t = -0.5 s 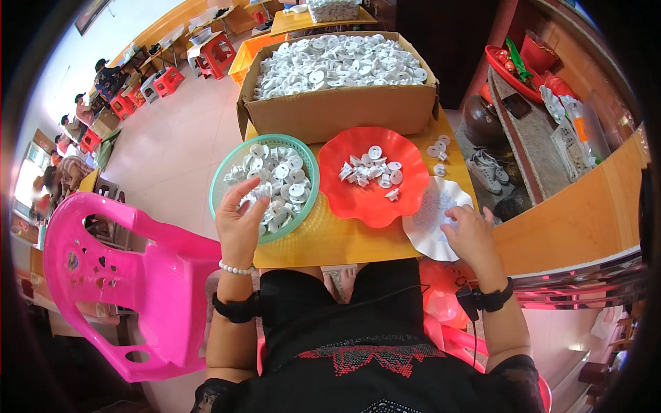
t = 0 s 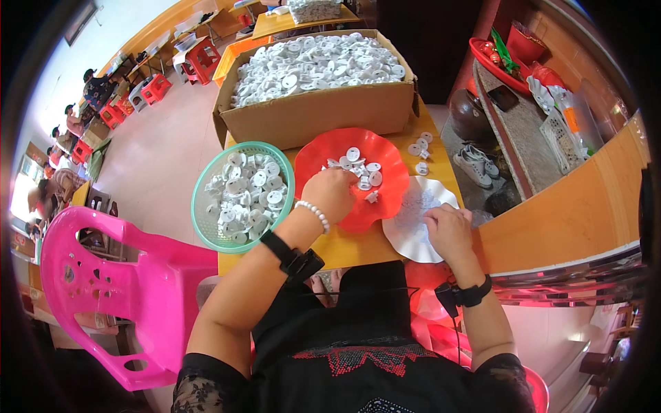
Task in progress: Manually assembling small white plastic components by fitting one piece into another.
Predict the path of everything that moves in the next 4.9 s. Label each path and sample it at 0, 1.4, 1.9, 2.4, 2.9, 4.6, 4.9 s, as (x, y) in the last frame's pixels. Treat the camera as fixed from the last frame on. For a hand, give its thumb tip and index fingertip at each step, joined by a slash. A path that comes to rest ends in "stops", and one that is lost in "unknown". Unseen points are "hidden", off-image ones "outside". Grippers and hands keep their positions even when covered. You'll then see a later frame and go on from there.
round white plastic cap: hidden (310, 225) (321, 230) (332, 230) (338, 228) hidden hidden
left hand: (352, 194)/(355, 183) (283, 215)/(321, 209) (297, 219)/(327, 220) (308, 223)/(328, 227) (314, 223)/(328, 230) (437, 293)/(442, 273) (386, 234)/(392, 236)
right hand: (427, 221)/(429, 221) (348, 241)/(347, 233) (342, 240)/(345, 233) (346, 236)/(348, 234) (355, 233)/(355, 223) (362, 139)/(362, 142) (347, 172)/(343, 174)

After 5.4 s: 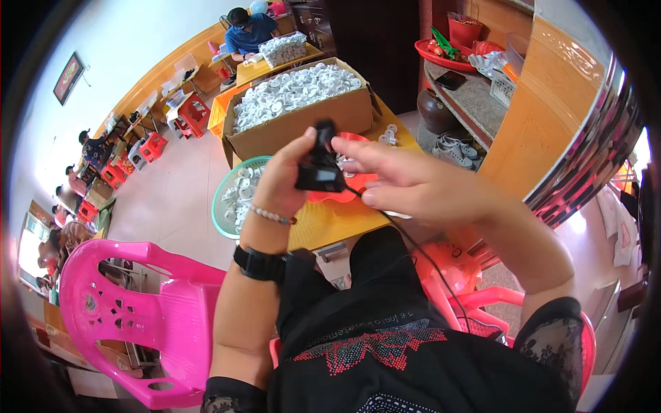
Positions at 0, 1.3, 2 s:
left hand: (311, 129)/(329, 136) (336, 155)/(332, 155) (344, 154)/(344, 140)
right hand: (367, 186)/(346, 164) (316, 198)/(321, 184) (328, 161)/(333, 152)

